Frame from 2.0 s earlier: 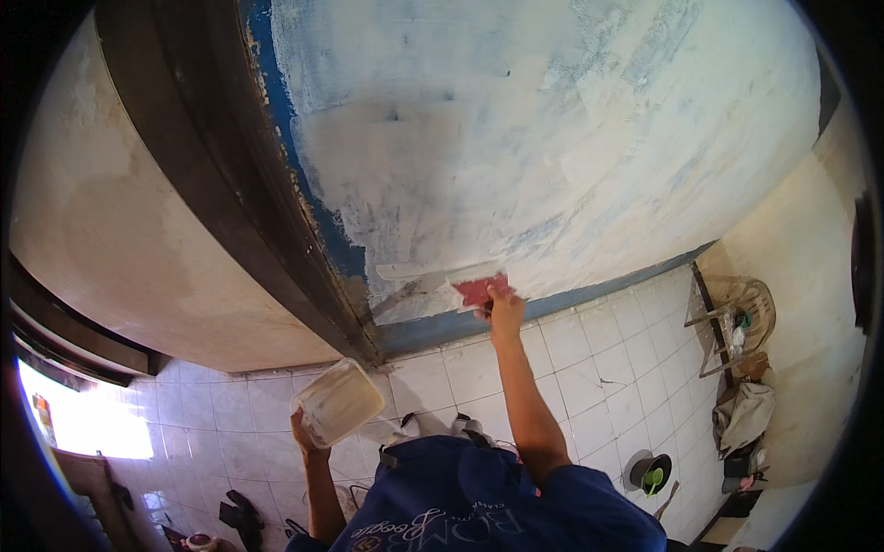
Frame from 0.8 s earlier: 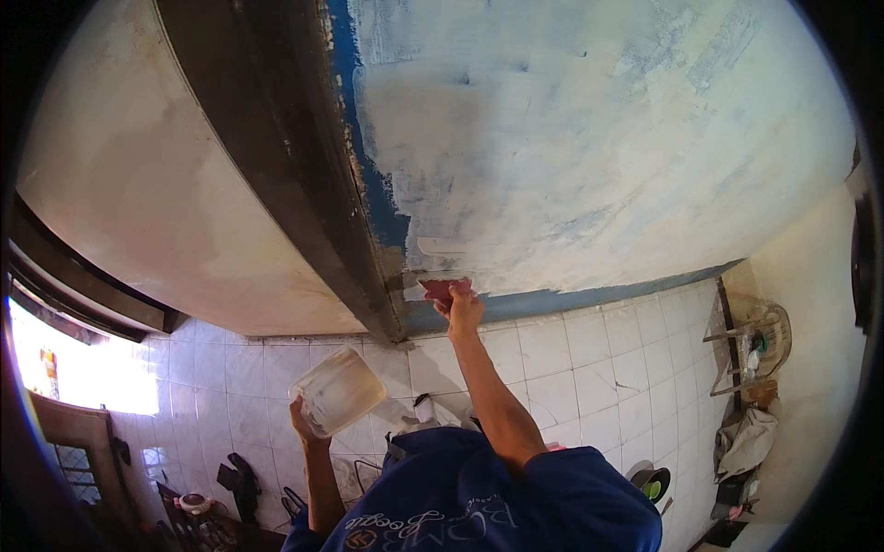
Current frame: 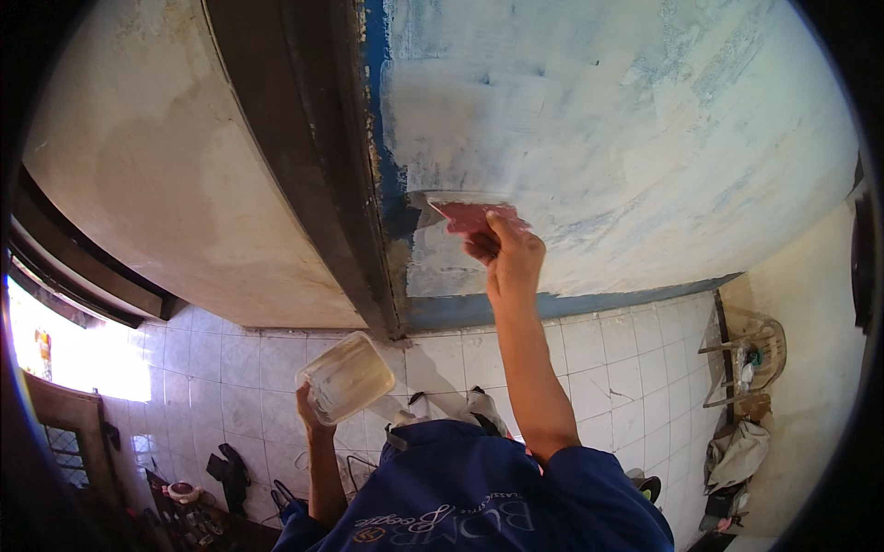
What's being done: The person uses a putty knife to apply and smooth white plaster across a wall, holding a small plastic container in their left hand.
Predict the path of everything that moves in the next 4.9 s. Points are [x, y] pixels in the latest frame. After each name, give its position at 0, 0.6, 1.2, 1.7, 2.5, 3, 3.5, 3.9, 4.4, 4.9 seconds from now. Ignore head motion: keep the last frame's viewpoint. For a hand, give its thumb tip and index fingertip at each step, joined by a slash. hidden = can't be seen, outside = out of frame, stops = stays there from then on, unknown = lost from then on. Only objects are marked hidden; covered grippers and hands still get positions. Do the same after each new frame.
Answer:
red putty knife: [471, 215] [462, 294] [467, 263] [469, 213] [524, 227] [481, 226] [500, 206] [473, 254] [491, 222] [522, 237]
translucent plastic container: [347, 378] [337, 385] [347, 378] [375, 398] [397, 412] [400, 418] [406, 414] stops
left hand: [302, 384]/[320, 367] [292, 389]/[309, 373] [303, 381]/[320, 365] [329, 400]/[344, 386] [355, 412]/[367, 399] [361, 417]/[373, 406] [365, 414]/[376, 403] [375, 412]/[385, 399] stops
right hand: [496, 218]/[487, 222] [466, 298]/[467, 297] [479, 262]/[475, 263] [498, 211]/[488, 215] [522, 258]/[514, 246] [476, 251]/[464, 240] [497, 234]/[481, 229] [473, 273]/[459, 264] [487, 248]/[472, 238] [512, 258]/[506, 256]

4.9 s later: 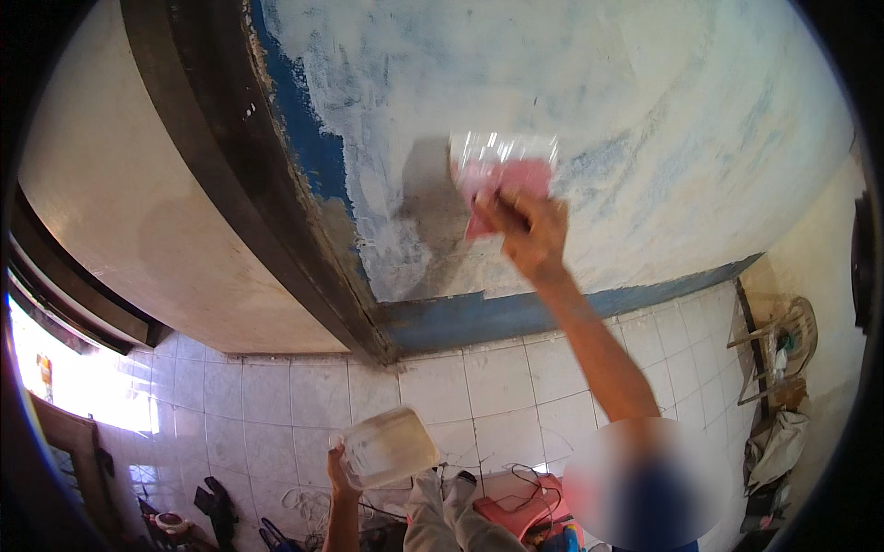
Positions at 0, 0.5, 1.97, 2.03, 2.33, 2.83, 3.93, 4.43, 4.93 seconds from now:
red putty knife: [504, 177] [474, 241] [522, 136] [525, 117] [485, 222] [503, 99] [424, 251] [392, 117] [391, 99]
left hand: [338, 447]/[355, 431] [351, 437]/[366, 423] [353, 440]/[367, 426] [354, 440]/[368, 427] [355, 440]/[371, 426] [346, 442]/[360, 430] [341, 452]/[355, 437] [337, 448]/[352, 434] [331, 451]/[346, 437]
right hand: [495, 212]/[483, 206] [475, 269]/[456, 256] [521, 199]/[498, 181] [526, 165]/[502, 143] [485, 254]/[465, 238] [504, 158]/[476, 122] [425, 277]/[406, 264] [394, 164]/[355, 148] [403, 153]/[354, 128]

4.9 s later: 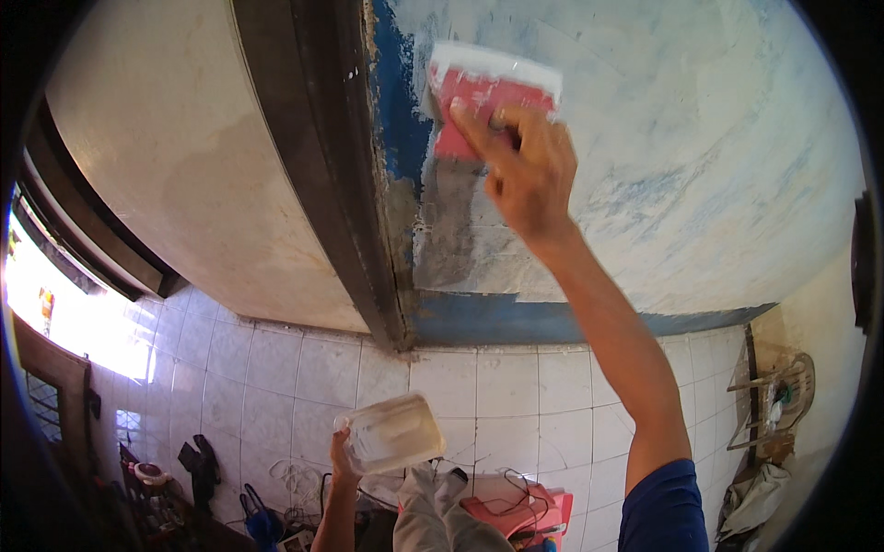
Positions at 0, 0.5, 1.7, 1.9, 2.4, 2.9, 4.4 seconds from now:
red putty knife: [490, 97] [461, 246] [463, 269] [475, 252] [490, 281] [493, 282] [495, 85]
right hand: [489, 150]/[454, 117] [457, 269]/[437, 255] [460, 288]/[441, 276] [465, 278]/[450, 264] [486, 303]/[470, 289] [489, 298]/[469, 287] [482, 132]/[453, 95]

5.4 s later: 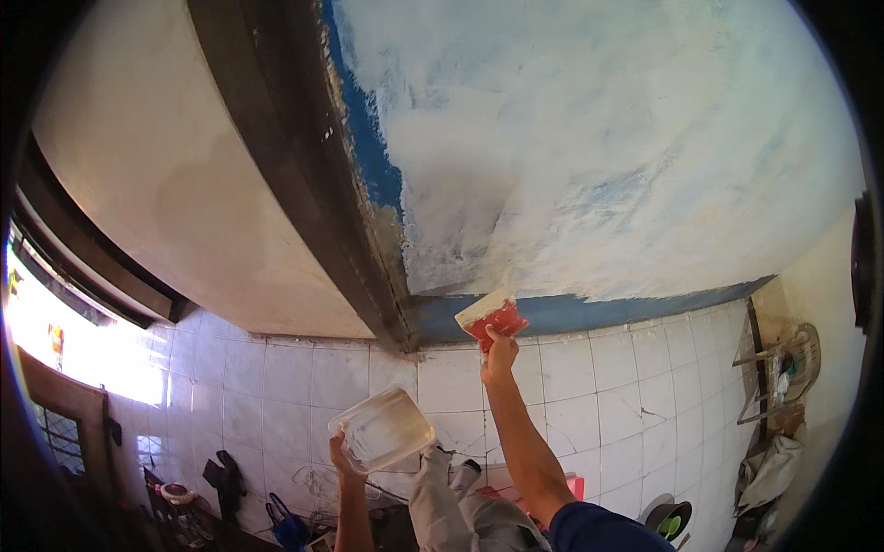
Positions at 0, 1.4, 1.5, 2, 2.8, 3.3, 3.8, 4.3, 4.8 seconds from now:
red putty knife: [492, 317] [464, 341] [462, 325] [469, 353] [490, 301] [475, 296] [496, 218] [570, 55] [469, 326]
translucent plastic container: [384, 431] [346, 386] [342, 386] [338, 398] [382, 395] [364, 395] [369, 396] [371, 390] [361, 411]
left hand: [337, 434]/[353, 417] [295, 376]/[319, 367] [293, 372]/[318, 363] [289, 390]/[313, 376] [325, 395]/[346, 376] [309, 391]/[331, 375] [313, 396]/[337, 380] [316, 389]/[338, 372] [305, 409]/[326, 391]
right hand: [487, 325]/[492, 320] [469, 344]/[478, 340] [471, 329]/[479, 326] [486, 345]/[485, 338] [497, 307]/[497, 301] [485, 293]/[485, 290] [517, 212]/[511, 216] [617, 69]/[603, 72] [475, 328]/[475, 323]

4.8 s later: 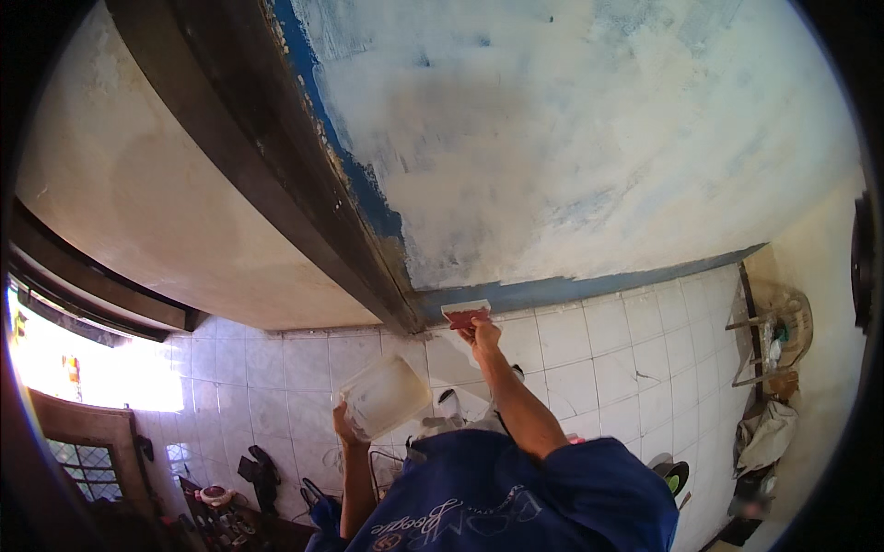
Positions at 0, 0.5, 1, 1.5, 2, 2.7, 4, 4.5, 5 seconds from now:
red putty knife: [467, 315] [455, 290] [452, 244] [496, 259] [476, 300] [473, 268] [436, 292] [432, 252] [504, 331]
translucent plastic container: [384, 399] [377, 409] [388, 391] [388, 389] [385, 402] [392, 390] [384, 405] [397, 389] [441, 350]
left hand: [340, 404]/[353, 386] [334, 415]/[350, 393] [342, 395]/[359, 378] [345, 394]/[360, 376] [345, 407]/[357, 388] [349, 394]/[362, 377] [342, 413]/[354, 395] [349, 393]/[363, 378] [393, 344]/[409, 329]
right hand: [472, 317]/[473, 311] [461, 285]/[459, 286] [468, 239]/[461, 244] [525, 276]/[513, 268] [481, 302]/[483, 299] [484, 269]/[481, 265] [444, 292]/[445, 292] [450, 256]/[446, 255] [528, 328]/[523, 332]

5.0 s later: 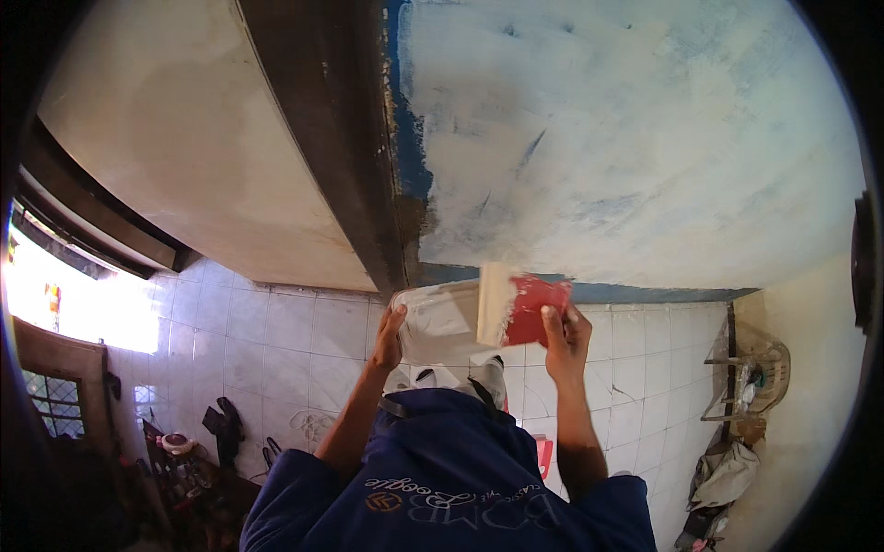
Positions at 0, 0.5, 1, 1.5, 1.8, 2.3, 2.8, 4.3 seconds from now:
red putty knife: [519, 308] [490, 313] [487, 323] [478, 321] [474, 325] [474, 327] [483, 342] [471, 266]
translucent plastic container: [442, 322] [470, 317] [485, 308] [478, 315] [476, 319] [476, 322] [477, 352] [351, 346]
left hand: [395, 307]/[413, 295] [440, 283]/[456, 280] [443, 273]/[463, 274] [443, 283]/[460, 283] [441, 284]/[459, 286] [443, 290]/[460, 292] [446, 312]/[463, 318] [303, 344]/[323, 332]
right hand: [544, 308]/[538, 312] [498, 323]/[500, 314] [497, 331]/[498, 322] [489, 334]/[489, 320] [485, 336]/[485, 321] [483, 337]/[488, 326] [484, 347]/[487, 335] [479, 270]/[481, 270]

